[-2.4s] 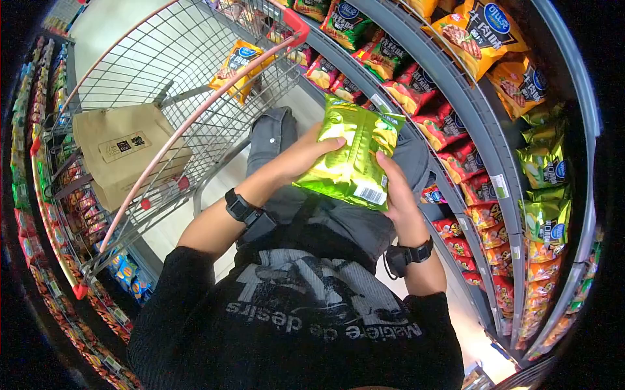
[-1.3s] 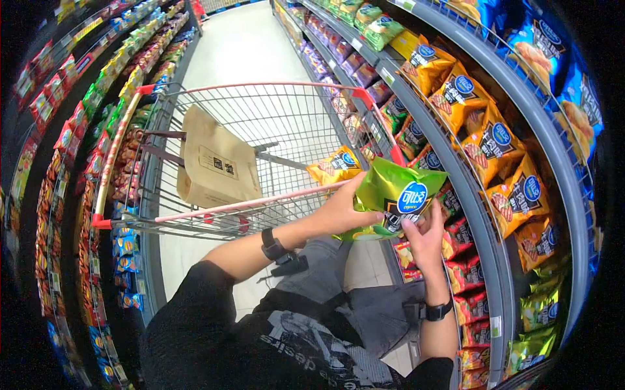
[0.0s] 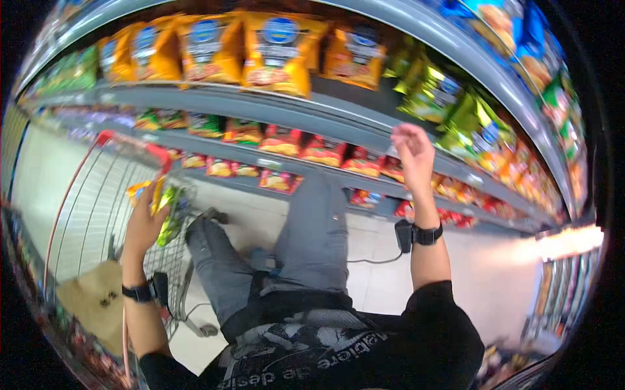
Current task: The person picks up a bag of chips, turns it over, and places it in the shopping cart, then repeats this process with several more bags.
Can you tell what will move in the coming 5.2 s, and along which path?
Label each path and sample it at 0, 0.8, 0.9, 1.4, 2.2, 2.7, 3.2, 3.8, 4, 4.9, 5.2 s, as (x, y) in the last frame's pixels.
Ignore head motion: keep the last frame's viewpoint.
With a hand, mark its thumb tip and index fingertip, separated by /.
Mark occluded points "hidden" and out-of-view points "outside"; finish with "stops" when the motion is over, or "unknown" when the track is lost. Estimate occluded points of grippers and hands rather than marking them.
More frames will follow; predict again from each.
green chip bag: (471, 129) (466, 130) (463, 125) (300, 195) (233, 244) (241, 239) (247, 219) (220, 242) (239, 244) (235, 233) (238, 235)
left hand: (166, 208)/(156, 181) (168, 208)/(155, 179) (167, 206)/(154, 180) (219, 242)/(201, 199) (229, 254)/(209, 223) (226, 247)/(211, 222) (225, 240)/(194, 216) (211, 257)/(206, 228) (224, 262)/(214, 227) (214, 237)/(211, 219) (218, 234)/(222, 218)
right hand: (398, 140)/(400, 127) (489, 127)/(493, 125) (493, 129)/(495, 126) (340, 177)/(343, 174) (241, 232)/(241, 192) (248, 243)/(249, 218) (250, 229)/(254, 208) (241, 244)/(242, 202) (247, 249)/(246, 217) (243, 237)/(243, 222) (249, 223)/(243, 227)

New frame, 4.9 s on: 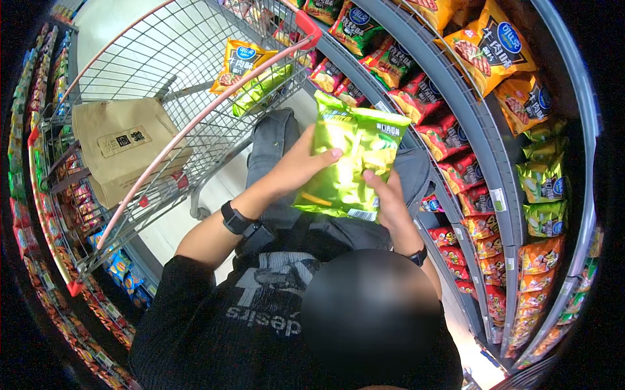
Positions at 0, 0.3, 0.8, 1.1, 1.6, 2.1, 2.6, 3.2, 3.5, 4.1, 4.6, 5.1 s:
green chip bag: (352, 159) (350, 162) (354, 156) (365, 139) (330, 121) (331, 136) (207, 70) (190, 119) (184, 133) stops
yellow-orange chip bag: (490, 49) (490, 49) (490, 49) (490, 49) (490, 49) (490, 49) (490, 49) (490, 49) (490, 49) (493, 47) (499, 51) (503, 60)
left hand: (341, 150)/(338, 128) (343, 149)/(346, 134) (339, 147)/(335, 127) (344, 161)/(340, 129) (323, 135)/(316, 112) (327, 146)/(322, 120) (190, 119)/(158, 70) (172, 126)/(165, 98) (196, 126)/(191, 114) (201, 132)/(197, 114) stops
right hand: (366, 170)/(364, 153) (375, 161)/(358, 157) (371, 162)/(363, 152) (368, 159)/(373, 139) (338, 188)/(354, 135) (337, 189)/(338, 155) (373, 165)/(372, 153) (384, 157)/(383, 148) (407, 144)/(409, 133) (502, 66)/(514, 66) (492, 65)/(502, 60) (492, 80)/(510, 72)

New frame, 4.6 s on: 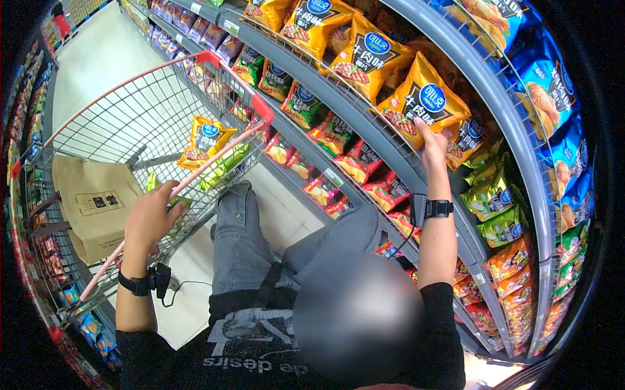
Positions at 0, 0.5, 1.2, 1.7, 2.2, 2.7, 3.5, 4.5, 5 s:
yellow-orange chip bag: (425, 103) (427, 112) (314, 220) (302, 225) (305, 205) (299, 239) (295, 234) (319, 212) (319, 212)
left hand: (181, 206)/(176, 187) (183, 206)/(176, 188) (300, 254)/(292, 197) (295, 242)/(287, 202) (296, 240)/(286, 200) (288, 248)/(289, 215) (285, 224)/(281, 203) (283, 229)/(287, 213) (283, 230)/(288, 213)
right hand: (417, 119)/(428, 111) (418, 133)/(433, 121) (306, 253)/(317, 215) (319, 239)/(317, 219) (310, 231)/(319, 202) (316, 239)/(322, 213) (308, 244)/(309, 220) (338, 211)/(323, 207) (338, 213)/(325, 207)

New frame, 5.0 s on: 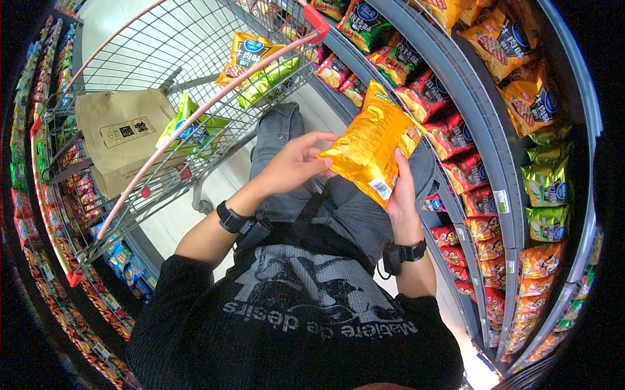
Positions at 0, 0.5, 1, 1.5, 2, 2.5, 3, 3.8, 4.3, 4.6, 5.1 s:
yellow-orange chip bag: (374, 144) (397, 127) (339, 93) (201, 48) (212, 83) (228, 99) stops
yellow-orange chip bag: (444, 10) (444, 10) (444, 10) (444, 10) (444, 10) outside outside (524, 31) (379, 167) (352, 166) (331, 164)
left hand: (330, 160)/(339, 140) (330, 156)/(336, 136) (332, 159)/(307, 100) (198, 101)/(177, 72) (198, 97)/(177, 63) (212, 98)/(200, 82) (212, 100)/(199, 80) (243, 112)/(231, 63) (358, 191)/(357, 133) (343, 178)/(337, 133) (327, 154)/(328, 140)
right hand: (398, 150)/(382, 140) (394, 147)/(405, 134) (330, 164)/(358, 114) (327, 129)/(325, 82) (450, 27)/(479, 12) outside outside (461, 71)/(502, 61) (368, 203)/(384, 159) (360, 181)/(366, 155) (346, 163)/(343, 152)

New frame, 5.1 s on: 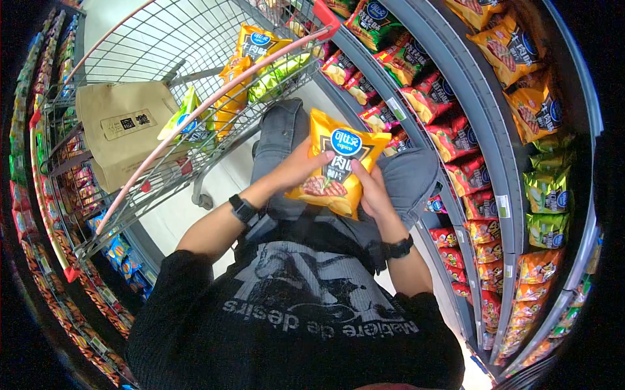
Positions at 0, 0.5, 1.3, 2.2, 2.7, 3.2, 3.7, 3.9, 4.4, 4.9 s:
yellow-orange chip bag: (338, 164) (347, 146) (368, 135) (349, 132) (354, 133) stops
left hand: (333, 153)/(335, 139) (341, 129)/(348, 136) (339, 133)/(335, 122) (336, 121)/(340, 121) (347, 136)/(345, 121) stops
right hand: (352, 163)/(349, 151) (362, 135)/(352, 134) (363, 129)/(377, 125) (362, 130)/(356, 131) (362, 129)/(363, 123) stops

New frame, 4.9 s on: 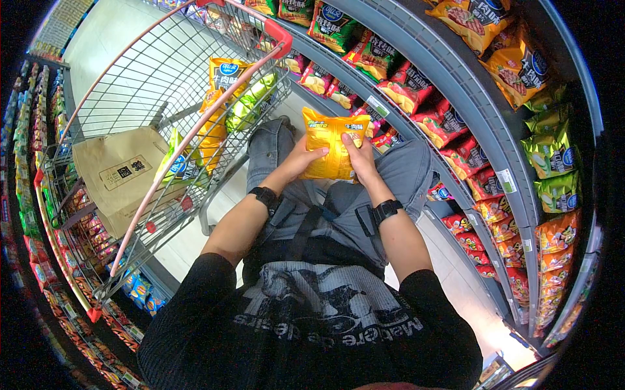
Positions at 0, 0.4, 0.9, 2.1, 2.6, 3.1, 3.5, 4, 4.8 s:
yellow-orange chip bag: (333, 145) (331, 146) (349, 137) (348, 138) (348, 139) (348, 139) (348, 138) (348, 138) (336, 133)
left hand: (328, 148)/(327, 133) (324, 141)/(325, 132) (316, 137)/(323, 141) (313, 136)/(320, 138) (314, 136)/(320, 138) (313, 136)/(319, 138) (314, 136)/(320, 138) (313, 136)/(319, 137) (322, 145)/(322, 137)
right hand: (344, 134)/(344, 132) (342, 136)/(342, 131) (361, 128)/(358, 125) unknown

